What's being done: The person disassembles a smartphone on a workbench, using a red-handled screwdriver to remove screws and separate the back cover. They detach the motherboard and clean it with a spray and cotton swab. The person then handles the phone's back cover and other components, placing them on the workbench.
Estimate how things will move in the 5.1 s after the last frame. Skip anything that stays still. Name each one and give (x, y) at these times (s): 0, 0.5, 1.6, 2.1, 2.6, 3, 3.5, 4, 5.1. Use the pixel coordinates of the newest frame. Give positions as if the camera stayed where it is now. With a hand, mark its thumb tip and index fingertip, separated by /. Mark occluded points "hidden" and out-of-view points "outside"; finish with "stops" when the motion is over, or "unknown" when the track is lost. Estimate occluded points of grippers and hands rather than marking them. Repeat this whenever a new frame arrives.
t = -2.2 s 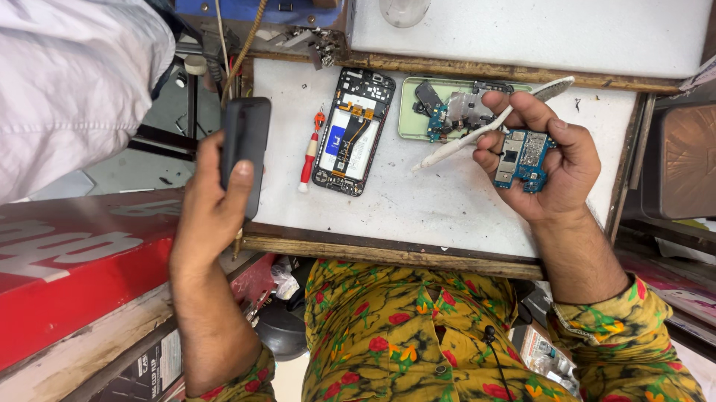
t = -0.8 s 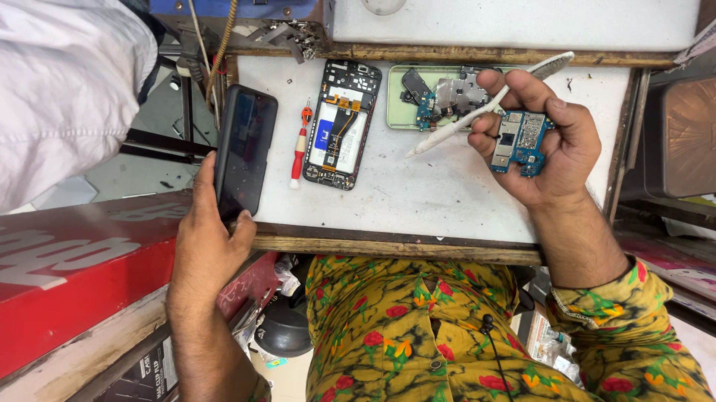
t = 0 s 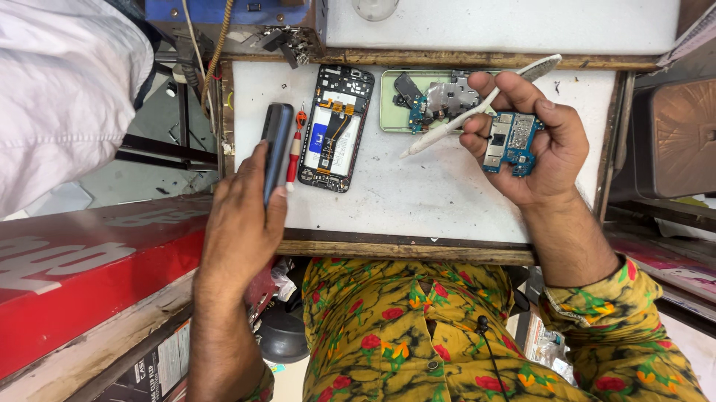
black smartphone: (276, 154) (247, 139) (257, 126) stops
white toothbrush: (483, 106) (489, 101) (492, 101) (485, 99) (463, 94) (474, 172) (484, 158) (474, 190) (481, 169)
blue phone motherboard: (511, 143) (517, 140) (518, 140) (514, 136) (518, 132) (537, 133) (535, 132) (538, 124) (523, 131)
left hand: (280, 188)/(256, 143) (217, 145)/(225, 115) (240, 196)/(233, 174) (280, 144)/(235, 91) (445, 127)/(449, 98) (453, 193)/(457, 157) (471, 190)/(505, 147) (463, 206)/(496, 160) (470, 208)/(494, 160)
right hand: (546, 102)/(506, 83) (553, 99)/(512, 79) (555, 98)/(518, 79) (547, 94)/(501, 73) (557, 86)/(520, 46) (607, 77)/(568, 35) (583, 84)/(560, 44) (588, 72)/(567, 28) (569, 76)/(541, 38)

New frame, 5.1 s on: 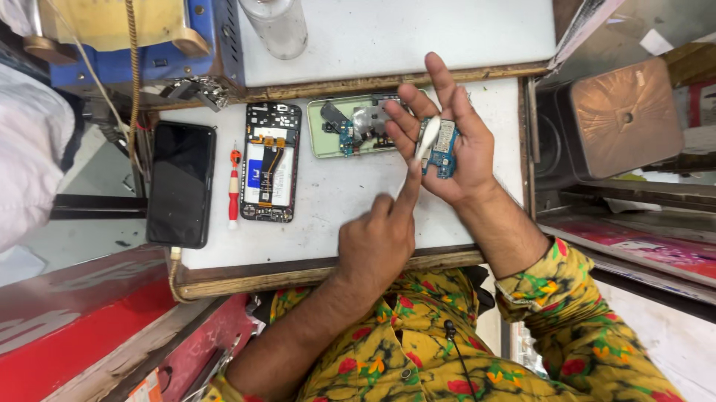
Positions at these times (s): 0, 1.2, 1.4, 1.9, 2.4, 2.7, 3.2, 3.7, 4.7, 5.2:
white toothbrush: (407, 186) (372, 226) (356, 221) (388, 209) (404, 212) (397, 200) (400, 197) (395, 211) (400, 199) (409, 208)
left hand: (406, 224)/(415, 177) (375, 249)/(376, 209) (358, 242)/(350, 202) (387, 232)/(412, 190) (394, 229)/(424, 183) (391, 223)/(417, 178) (394, 225)/(424, 182) (394, 224)/(425, 184) (395, 219)/(427, 180) (403, 221)/(424, 179)
right hand: (464, 93)/(432, 63) (463, 98)/(440, 70) (459, 105)/(436, 67) (466, 106)/(440, 81) (464, 95)/(439, 80) (462, 97)/(446, 66) (481, 97)/(428, 87) (498, 90)/(436, 85) (506, 89)/(437, 84) (497, 100)/(427, 84)

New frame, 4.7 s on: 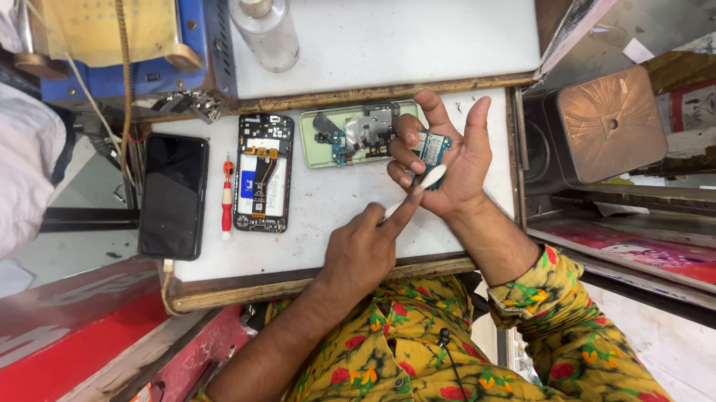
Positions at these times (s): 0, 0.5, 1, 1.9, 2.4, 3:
blue phone motherboard: (431, 157) (426, 170) (414, 169) (420, 170) stops
left hand: (388, 230)/(418, 191) (397, 231)/(416, 190) (399, 238)/(416, 191) (385, 226)/(404, 180) (383, 227)/(409, 182) (382, 224)/(400, 182)
right hand: (492, 100)/(423, 97) (483, 111)/(414, 98) (471, 110)/(399, 97) (464, 114)/(408, 102) (466, 108)/(416, 91) (453, 112)/(406, 101)

